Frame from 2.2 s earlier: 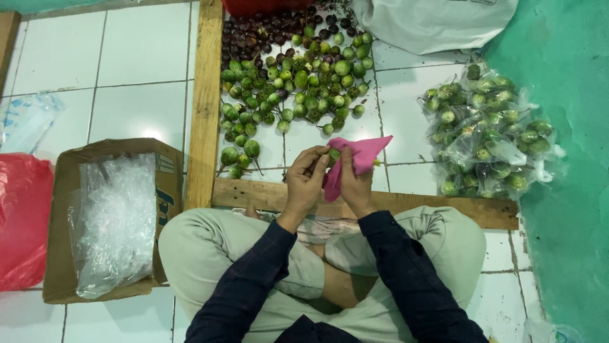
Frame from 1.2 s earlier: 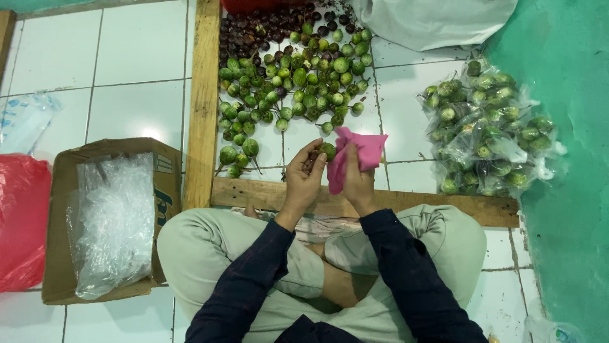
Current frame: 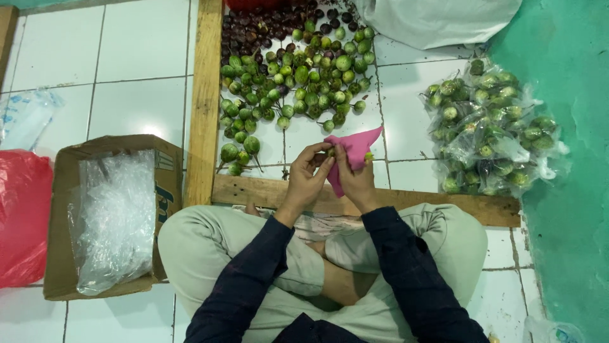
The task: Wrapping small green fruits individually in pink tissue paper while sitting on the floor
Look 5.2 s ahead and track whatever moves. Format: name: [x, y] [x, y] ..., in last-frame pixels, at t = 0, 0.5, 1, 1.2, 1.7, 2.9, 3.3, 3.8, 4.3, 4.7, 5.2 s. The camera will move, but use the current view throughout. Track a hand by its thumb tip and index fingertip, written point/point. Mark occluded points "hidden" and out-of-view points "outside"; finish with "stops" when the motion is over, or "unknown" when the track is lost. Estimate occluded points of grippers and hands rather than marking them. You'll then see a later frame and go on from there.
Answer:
left hand: [332, 158]/[331, 144] [332, 159]/[327, 141] [332, 158]/[326, 140] [332, 157]/[325, 139] [335, 161]/[327, 143] [319, 147]/[324, 154] [319, 148]/[319, 142] [327, 157]/[320, 141] [336, 162]/[334, 143] [334, 165]/[326, 131] [329, 160]/[327, 145]
right hand: [330, 145]/[328, 152] [334, 149]/[333, 142] [330, 149]/[333, 152] [326, 150]/[329, 153] [335, 144]/[340, 144] [334, 150]/[339, 152] [326, 159]/[333, 161] [327, 149]/[321, 151] [350, 142]/[341, 144] [332, 151]/[325, 156] [336, 148]/[336, 156]

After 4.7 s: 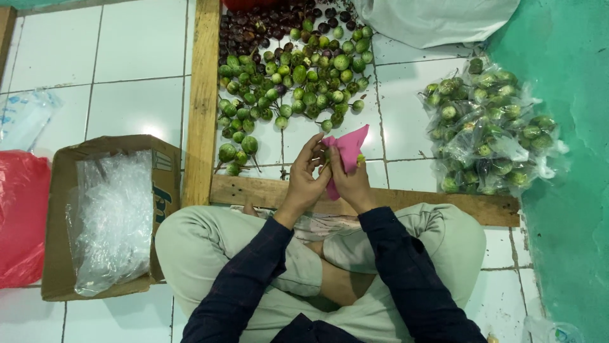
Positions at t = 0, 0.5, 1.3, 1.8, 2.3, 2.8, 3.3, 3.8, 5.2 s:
pink cloth: [347, 152] [352, 149] [344, 150] [369, 153] [361, 163] [359, 173] [356, 180] [365, 176] [367, 113]
small round green fruit: [326, 155] [330, 151] [318, 157] [316, 160] [297, 182] [298, 186] [295, 192] hidden [299, 190]
left hand: [331, 165]/[323, 130] [326, 159]/[325, 144] [329, 161]/[321, 154] [324, 163]/[316, 152] [295, 183]/[295, 178] [295, 189]/[291, 178] [293, 198]/[278, 179] [312, 181]/[302, 167] [349, 120]/[348, 102]
right hand: [329, 150]/[322, 155] [333, 147]/[333, 155] [321, 154]/[325, 158] [343, 139]/[343, 147] [343, 164]/[355, 161] [341, 178]/[353, 171] [340, 188]/[355, 181] [356, 175]/[355, 172] [351, 96]/[347, 101]

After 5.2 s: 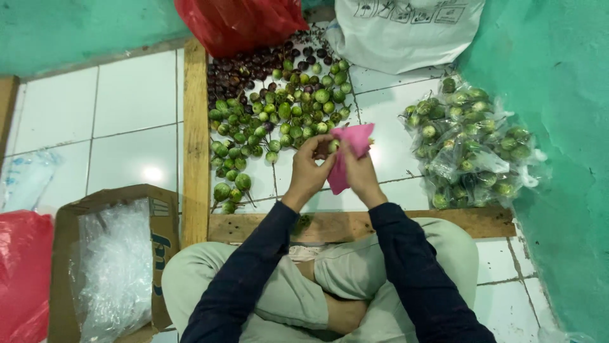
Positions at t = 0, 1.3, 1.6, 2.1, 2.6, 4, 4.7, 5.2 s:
pink cloth: [350, 148] [331, 167] [328, 170] [331, 172] [344, 168] [334, 175] [332, 166] [328, 173]
small round green fruit: [334, 146] [312, 172] [309, 170] [298, 161] [300, 164] [314, 173] stops
left hand: [336, 155]/[332, 137] [316, 180]/[307, 163] [313, 177]/[307, 160] [300, 168]/[291, 153] [306, 173]/[293, 158] [320, 183]/[314, 160] [308, 174]/[309, 160] [311, 173]/[310, 157]
right hand: [332, 135]/[330, 137] [315, 164]/[310, 166] [318, 173]/[311, 170] [307, 178]/[312, 174] [352, 159]/[349, 154] [319, 169]/[309, 164] [312, 175]/[318, 189] [320, 158]/[306, 166]

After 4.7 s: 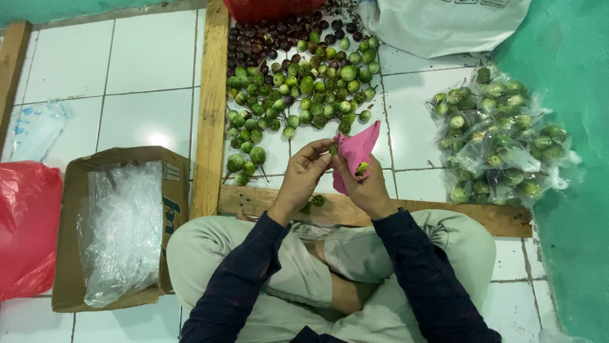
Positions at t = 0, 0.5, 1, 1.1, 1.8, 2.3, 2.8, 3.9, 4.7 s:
pink cloth: [357, 150] [357, 156] [374, 157] [375, 157] [345, 148] [350, 151] [359, 149] [360, 156] [359, 163]
small round green fruit: [334, 150] [338, 152] [336, 153] [338, 155] hidden hidden [344, 157] [342, 160] [339, 162]
left hand: [330, 155]/[332, 141] [334, 154]/[334, 138] [333, 157]/[332, 145] [336, 159]/[335, 147] [338, 165]/[342, 150] [335, 161]/[337, 145] [349, 164]/[346, 148] [347, 164]/[345, 149] [335, 152]/[344, 158]
right hand: [335, 156]/[339, 172] [351, 138]/[334, 146] [371, 144]/[378, 148] [370, 142]/[377, 150] [341, 155]/[335, 156] [324, 160]/[339, 144] [344, 152]/[346, 148] [351, 150]/[351, 147] [345, 155]/[346, 147]

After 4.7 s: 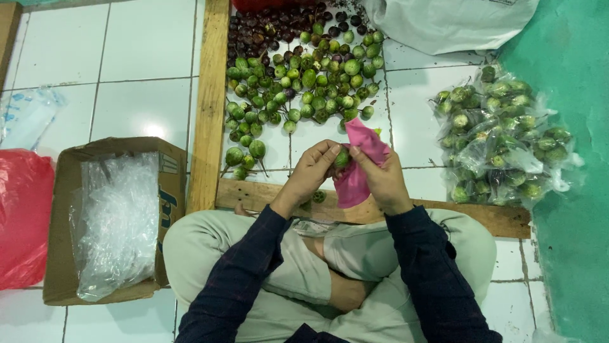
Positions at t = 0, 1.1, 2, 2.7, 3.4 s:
pink cloth: [362, 159] [365, 160] [358, 161] [344, 153] [351, 155]
left hand: [337, 147]/[346, 153] [341, 149]/[350, 154] [345, 157]/[346, 144] [342, 161]/[341, 142] [344, 160]/[342, 138]
right hand: [348, 150]/[349, 143] [356, 136]/[360, 141] [355, 154]/[354, 141] [350, 147]/[346, 151] [361, 145]/[350, 153]

